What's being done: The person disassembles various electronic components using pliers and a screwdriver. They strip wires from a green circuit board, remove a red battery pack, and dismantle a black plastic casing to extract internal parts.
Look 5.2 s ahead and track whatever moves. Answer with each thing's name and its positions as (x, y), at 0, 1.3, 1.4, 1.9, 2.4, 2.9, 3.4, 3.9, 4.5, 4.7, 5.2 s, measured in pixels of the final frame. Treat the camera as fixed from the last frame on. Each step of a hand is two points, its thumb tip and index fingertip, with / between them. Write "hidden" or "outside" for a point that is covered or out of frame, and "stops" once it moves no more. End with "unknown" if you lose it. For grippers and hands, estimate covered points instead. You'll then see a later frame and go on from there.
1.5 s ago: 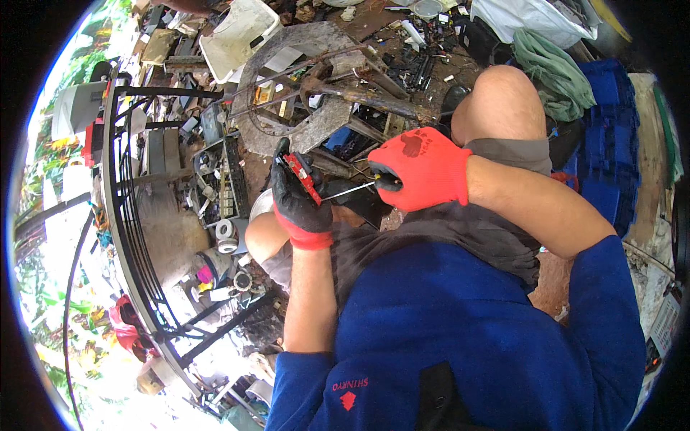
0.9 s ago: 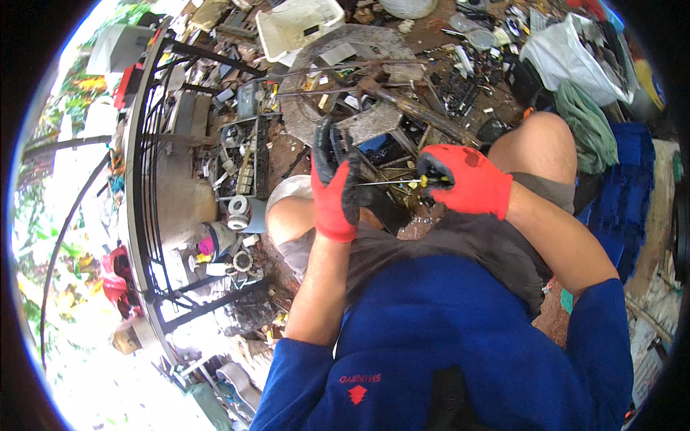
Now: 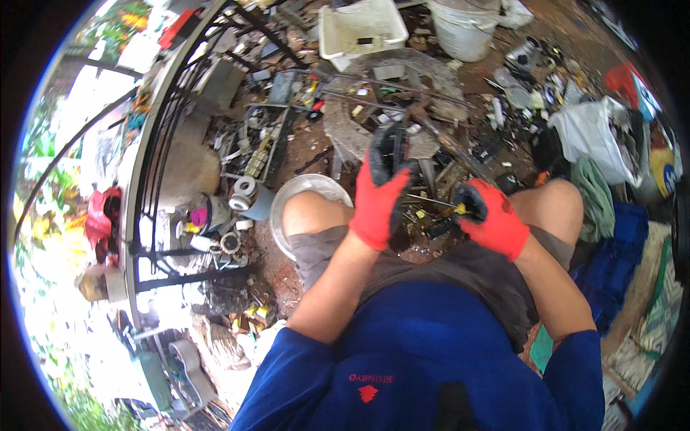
red circuit board: hidden (405, 166) (406, 169) (400, 174) (399, 175) (380, 161) (374, 160) stops
black plastic casing: (396, 149) (397, 162) (398, 164) (402, 174) (402, 166) (382, 152) (374, 149) stops
yellow and black screwdriver: (457, 208) (441, 206) (439, 207) (446, 189) (451, 193) (420, 197) (443, 182) (440, 200) stops
left hand: (409, 173)/(389, 133) (407, 171)/(398, 145) (408, 172)/(404, 151) (402, 180)/(411, 166) (427, 191)/(420, 169) (372, 155)/(389, 142) (357, 154)/(378, 139) (354, 149)/(372, 136) stops
right hand: (461, 221)/(460, 187) (448, 213)/(446, 194) (451, 216)/(446, 195) (449, 201)/(449, 179) (452, 202)/(441, 182) (442, 215)/(432, 199) (454, 201)/(448, 187) (452, 214)/(447, 203) (450, 215)/(447, 203) (451, 212)/(447, 204) (455, 208)/(445, 215)

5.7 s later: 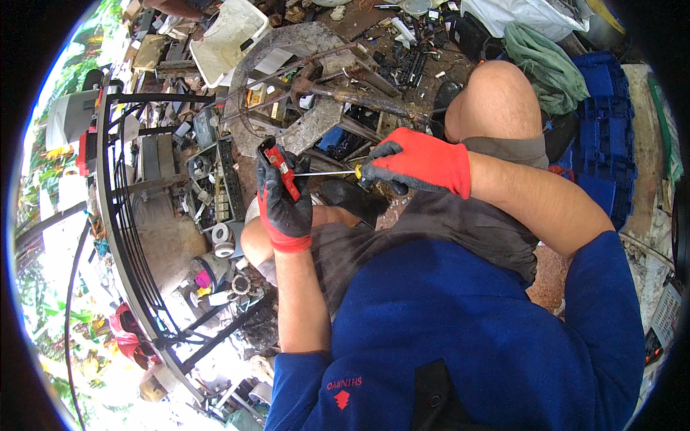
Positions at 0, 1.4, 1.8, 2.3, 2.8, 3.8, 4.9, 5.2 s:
red circuit board: (282, 170) (286, 173) (289, 173) (294, 175) (298, 172) (302, 170) (316, 169) (322, 163)
black plastic casing: (275, 162) (278, 163) (281, 163) (285, 165) (289, 163) (292, 163) (302, 161) (309, 159)
yellow and black screwdriver: (358, 171) (362, 175) (359, 170) (363, 168) (368, 166) (366, 164) (372, 159) (373, 158)
left hand: (286, 172)/(273, 152) (291, 174)/(273, 151) (294, 174)/(283, 155) (315, 176)/(285, 158) (315, 176)/(291, 161) (321, 175)/(290, 156) (331, 174)/(314, 159) (324, 168)/(310, 147)
right hand: (375, 179)/(368, 176) (395, 204)/(377, 191) (374, 182)/(367, 156) (378, 179)/(372, 153) (380, 169)/(369, 142) (378, 176)/(368, 148) (388, 170)/(375, 152) (384, 165)/(376, 145)

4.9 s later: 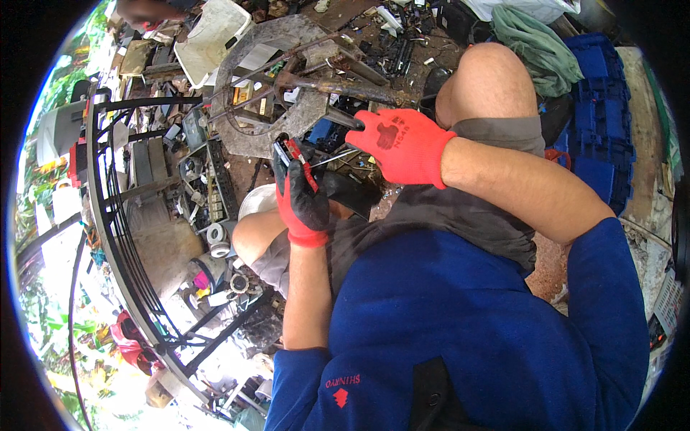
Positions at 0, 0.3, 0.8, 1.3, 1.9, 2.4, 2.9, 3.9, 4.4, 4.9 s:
red circuit board: (302, 164) (308, 158) (308, 158) (303, 158) (340, 149) (333, 152) (330, 153) (334, 142) (331, 142) (331, 148)
black plastic casing: (288, 157) (294, 154) (293, 153) (293, 155) (316, 147) (299, 151) (291, 153) (299, 157) (295, 161) (290, 163)
yellow and black screwdriver: (359, 150) (359, 150) (361, 149) (365, 143) (369, 135) (369, 122) (372, 121) (370, 127) (374, 128) (367, 124)
left hand: (318, 168)/(299, 154) (310, 162)/(294, 143) (300, 160)/(295, 136) (290, 162)/(296, 142) (325, 159)/(321, 135) (313, 162)/(309, 139) (305, 163)/(301, 141) (328, 169)/(313, 148) (318, 170)/(304, 148) (306, 169)/(303, 150)
right hand: (376, 160)/(362, 142) (371, 156)/(362, 136) (373, 156)/(352, 129) (366, 151)/(351, 121) (340, 144)/(333, 132) (340, 136)/(333, 138) (349, 134)/(326, 118) (355, 138)/(341, 119) (356, 142)/(340, 119) (362, 141)/(338, 119)

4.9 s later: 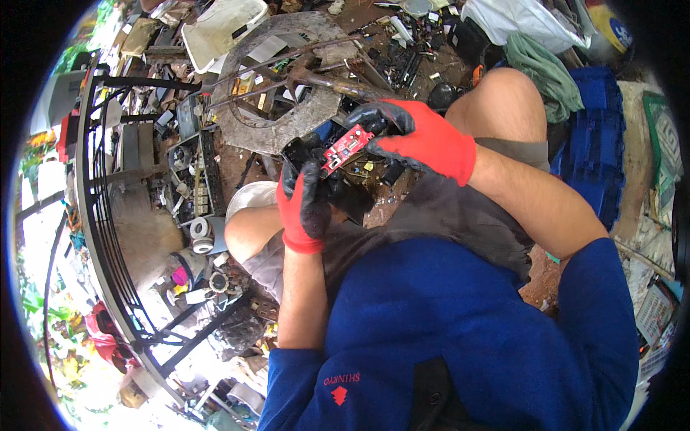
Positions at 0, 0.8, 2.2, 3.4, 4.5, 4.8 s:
red circuit board: (346, 149) outside hidden hidden hidden hidden
black plastic casing: (301, 159) (316, 170) (344, 148) hidden hidden hidden
yellow and black screwdriver: (386, 129) (344, 8) (358, 104) (349, 104) (577, 111) (540, 163)
left hand: (317, 167)/(315, 147) (300, 161)/(312, 156) (336, 166)/(333, 146) (287, 131)/(273, 116) (280, 116)/(268, 110) (277, 116)/(265, 111)
right hand: (380, 146)/(357, 120) outside (350, 114)/(334, 110) (345, 113)/(338, 98) (584, 78)/(575, 72) (542, 151)/(549, 146)

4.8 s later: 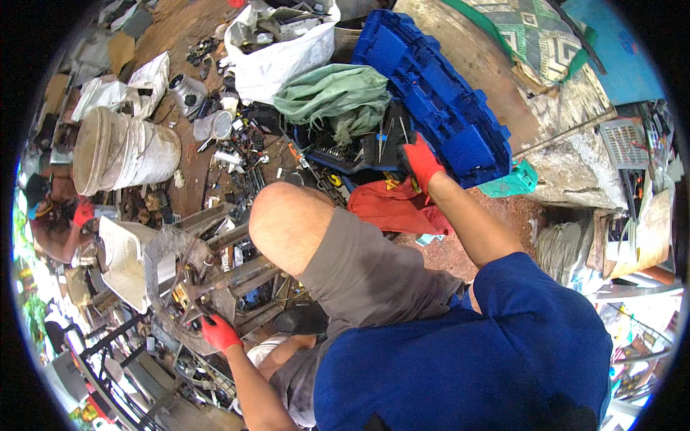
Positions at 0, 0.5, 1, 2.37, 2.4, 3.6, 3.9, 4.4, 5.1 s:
yellow and black screwdriver: (410, 154) (416, 138) (415, 153) (413, 153) (413, 153) (413, 153) hidden hidden hidden
conical steel blender base: (187, 95) (187, 95) (187, 95) (187, 95) (187, 95) (187, 95) (187, 95) (190, 106) (198, 127)
left hand: (212, 313)/(204, 313) (211, 304)/(203, 306) (216, 291)/(204, 291) (229, 305)/(204, 301) (229, 306)/(204, 302) (238, 316)/(224, 313) (250, 322)/(231, 312) (234, 319)/(217, 305) (236, 317)/(220, 300)
right hand: (400, 145)/(404, 131) (402, 149)/(407, 126) (404, 184)/(407, 151) (414, 232)/(408, 220) (415, 223)/(408, 210) (199, 142)/(196, 132) (211, 102)/(205, 92) (189, 92)/(180, 76) (184, 117)/(187, 105)

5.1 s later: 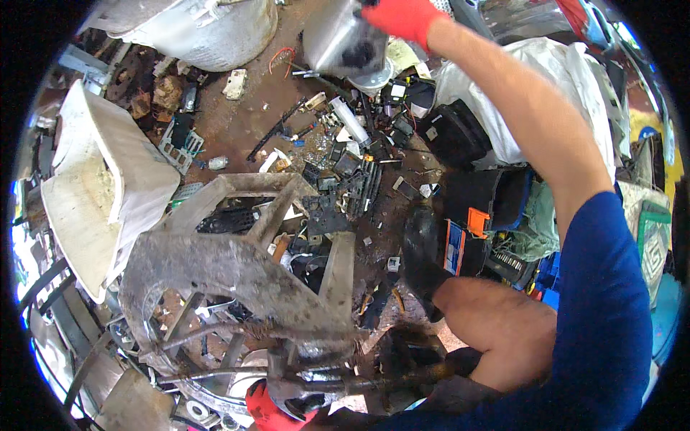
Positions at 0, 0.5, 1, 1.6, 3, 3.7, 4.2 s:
conical steel blender base: (343, 41) (383, 211) (388, 256) (412, 254) (216, 426) (218, 402) (227, 412)
left hand: (323, 405)/(294, 376) (302, 376)/(270, 363) (298, 378)/(270, 367) (299, 372)/(265, 356) (164, 427)/(151, 415) outside/(168, 427) outside
right hand: (360, 14)/(371, 1) (401, 258)/(397, 239) (413, 210)/(389, 184) (433, 240)/(444, 206) outside (370, 408)/(366, 390) (373, 279)/(384, 269)

